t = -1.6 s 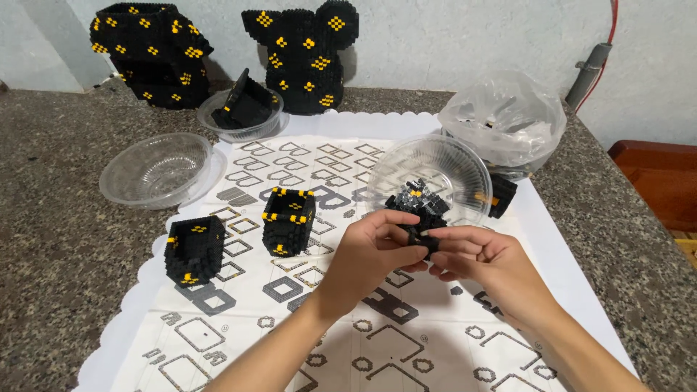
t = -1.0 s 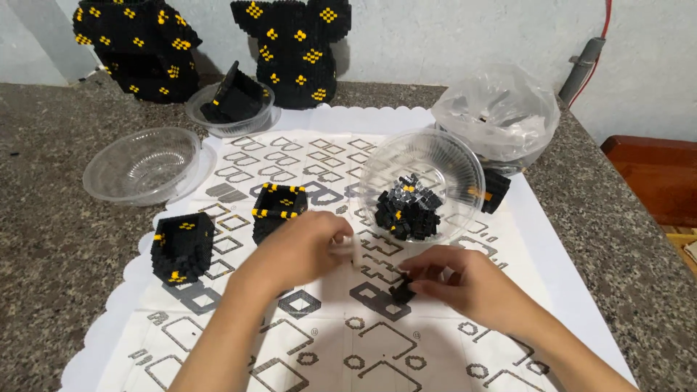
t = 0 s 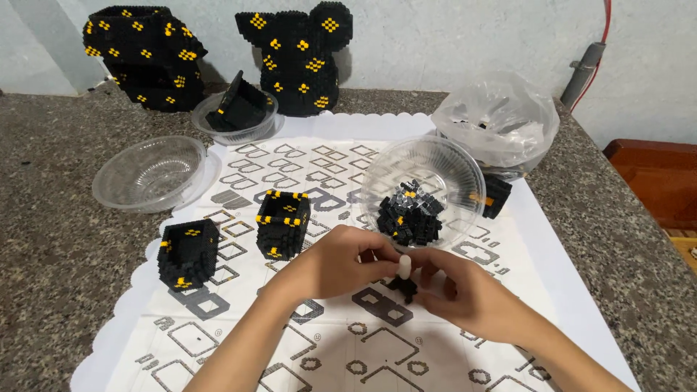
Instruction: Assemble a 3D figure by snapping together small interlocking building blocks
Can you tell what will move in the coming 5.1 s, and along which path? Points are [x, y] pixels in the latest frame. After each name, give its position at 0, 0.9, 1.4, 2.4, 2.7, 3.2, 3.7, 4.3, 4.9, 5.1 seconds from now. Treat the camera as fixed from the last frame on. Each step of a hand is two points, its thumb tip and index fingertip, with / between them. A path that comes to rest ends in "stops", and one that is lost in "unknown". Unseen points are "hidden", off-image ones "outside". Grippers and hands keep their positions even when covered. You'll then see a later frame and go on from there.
small black block assembly: [404, 289] [405, 286] [405, 290] [402, 289] [409, 288] [406, 291] [413, 289] [418, 265] stops
left hand: [397, 269]/[397, 271] [403, 267]/[385, 280] [399, 277]/[400, 274] [395, 280]/[395, 279] [396, 282]/[396, 280] [395, 281]/[396, 273] [396, 283]/[398, 282] [393, 273]/[381, 276] stops
right hand: [419, 297]/[398, 266] [405, 300]/[397, 268] [405, 301]/[398, 269] [409, 301]/[399, 271] [413, 303]/[402, 271] [414, 305]/[401, 268] [416, 304]/[402, 267] [428, 277]/[411, 253] [424, 273]/[416, 245] [424, 273]/[416, 245]

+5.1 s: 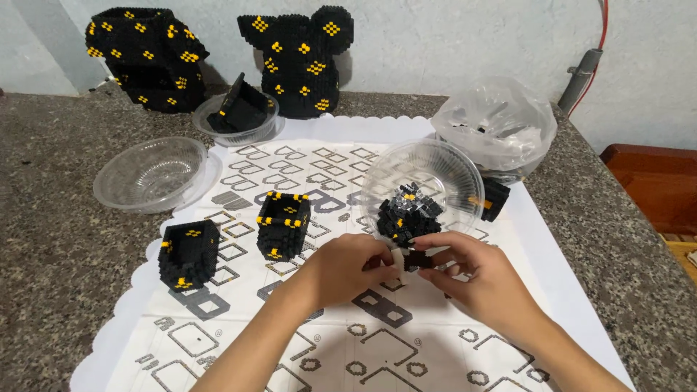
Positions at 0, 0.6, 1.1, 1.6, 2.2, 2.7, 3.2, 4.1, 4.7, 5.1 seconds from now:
small white plastic block tool: [396, 265] [399, 268] [405, 277] stops
left hand: [391, 269]/[381, 274] [402, 277]/[391, 279] [407, 278]/[407, 246] [406, 265]/[421, 240] [414, 268]/[416, 254] [422, 270]/[416, 246] [423, 273]/[416, 259] [417, 258]/[417, 262] stops
right hand: [422, 274]/[415, 247] [422, 273]/[416, 245] [425, 269]/[417, 241] [427, 268]/[422, 229] [432, 259]/[428, 230] [439, 251]/[428, 239] [435, 254]/[424, 242] [434, 264]/[426, 239] [432, 259]/[423, 245] [433, 259]/[424, 244]

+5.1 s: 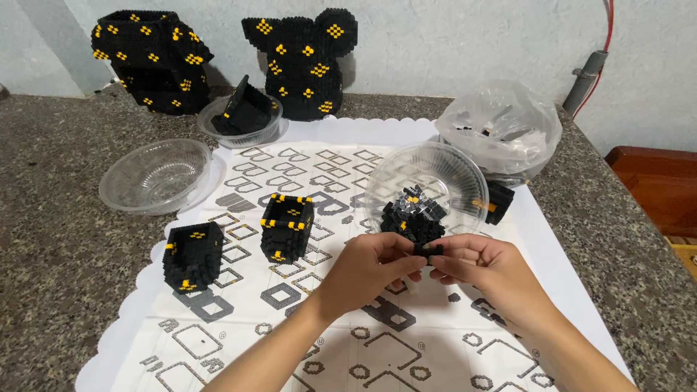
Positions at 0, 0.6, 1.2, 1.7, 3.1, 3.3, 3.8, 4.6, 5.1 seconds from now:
small black block assembly: [428, 252] [444, 243] [448, 240] [443, 248] [434, 252] [434, 252] [442, 245] [448, 242] [434, 259]
left hand: [423, 261]/[419, 263] [407, 251]/[404, 235] [398, 252]/[405, 246] [387, 232]/[401, 224] [397, 234]/[401, 231] [397, 235]/[397, 238] [392, 231]/[411, 225] [402, 255]/[389, 269] [413, 260]/[417, 253]
right hand: [436, 262]/[427, 246] [447, 252]/[443, 239] [447, 248]/[444, 239] [443, 254]/[436, 245] [433, 258]/[426, 250] [432, 257]/[428, 252] [441, 255]/[442, 242] [447, 249]/[443, 247] [445, 266]/[431, 250]

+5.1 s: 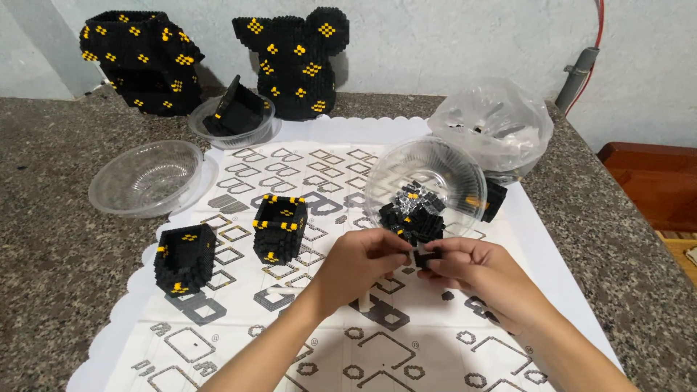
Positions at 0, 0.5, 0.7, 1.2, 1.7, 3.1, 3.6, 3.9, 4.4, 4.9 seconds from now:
small black block assembly: [426, 258] [422, 262] [422, 262] [422, 263] [421, 264] [411, 284] stops
small white plastic block tool: [364, 301] [364, 301] [364, 301] [364, 301] [364, 301] [370, 292] [383, 252] [402, 262] [407, 268] [410, 263]
left hand: [405, 260]/[409, 253] [407, 262]/[412, 252] [407, 264]/[412, 254] [408, 264]/[413, 254] [407, 263]/[414, 254] [356, 303]/[362, 285] [371, 258]/[379, 270] [392, 268]/[387, 264] [406, 276]/[397, 282] [405, 270]/[404, 274]
right hand: [437, 265]/[423, 250] [426, 272]/[421, 260] [427, 272]/[420, 260] [425, 273]/[420, 262] [425, 274]/[418, 264] [414, 297]/[414, 273] [418, 293]/[412, 279] [417, 298]/[415, 282] [413, 299]/[413, 282] [413, 300]/[409, 277]

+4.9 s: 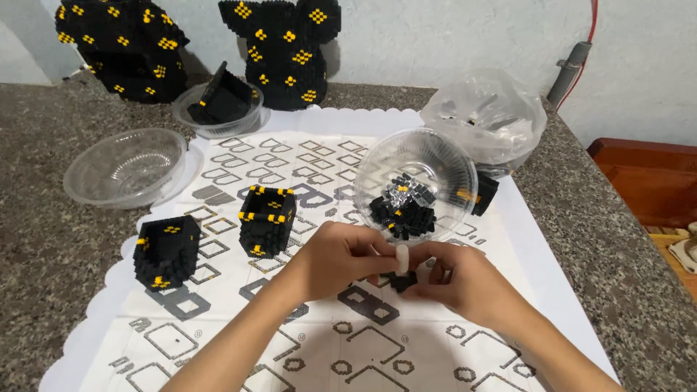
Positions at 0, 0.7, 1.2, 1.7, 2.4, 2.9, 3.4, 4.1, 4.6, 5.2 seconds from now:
small black block assembly: [401, 281] [407, 284] [406, 283] [405, 282] [408, 268] [406, 257] [404, 255] [365, 216] [362, 217] [368, 223]
small white plastic block tool: [402, 258] [406, 262] [404, 256] [397, 245] [370, 263] hidden hidden [376, 265] stops
left hand: [397, 266]/[396, 269] [402, 269]/[401, 270] [401, 264]/[401, 262] [396, 252]/[391, 258] [372, 246]/[366, 268] [399, 257]/[393, 242] [400, 258]/[400, 247] [379, 224]/[373, 217] [379, 229]/[371, 223] [389, 240]/[385, 234]
right hand: [404, 296]/[401, 273] [407, 299]/[401, 267] [408, 300]/[397, 264] [406, 299]/[399, 263] [412, 283]/[405, 246] [414, 273]/[407, 239] [417, 269]/[409, 232] [438, 238]/[435, 223] [442, 234]/[439, 224] [449, 232]/[445, 220]

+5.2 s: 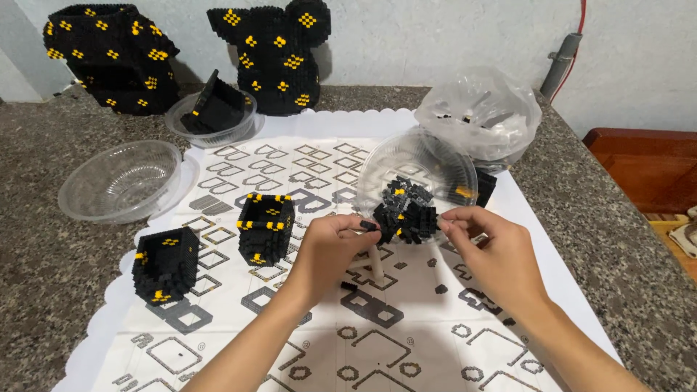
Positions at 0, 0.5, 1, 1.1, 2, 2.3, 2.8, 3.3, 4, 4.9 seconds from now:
small black block assembly: [368, 225] [371, 231] [374, 234] [374, 236] [377, 240] [378, 242] [378, 243] [375, 239] [399, 255] [400, 257]
left hand: [390, 242]/[386, 236] [382, 239]/[388, 244] [386, 243]/[392, 245] [386, 245]/[392, 250] [386, 250]/[392, 248] [387, 253]/[388, 254] [386, 254]/[390, 257] [386, 258]/[387, 246] [395, 256]/[393, 246] [400, 269]/[399, 253]
right hand: [450, 231]/[445, 219] [417, 263]/[410, 227] [418, 262]/[408, 228] [418, 262]/[409, 231] [411, 267]/[405, 224] [410, 267]/[395, 220] [407, 259]/[397, 230] [422, 247]/[422, 241] [415, 259]/[408, 254] [421, 261]/[409, 250]

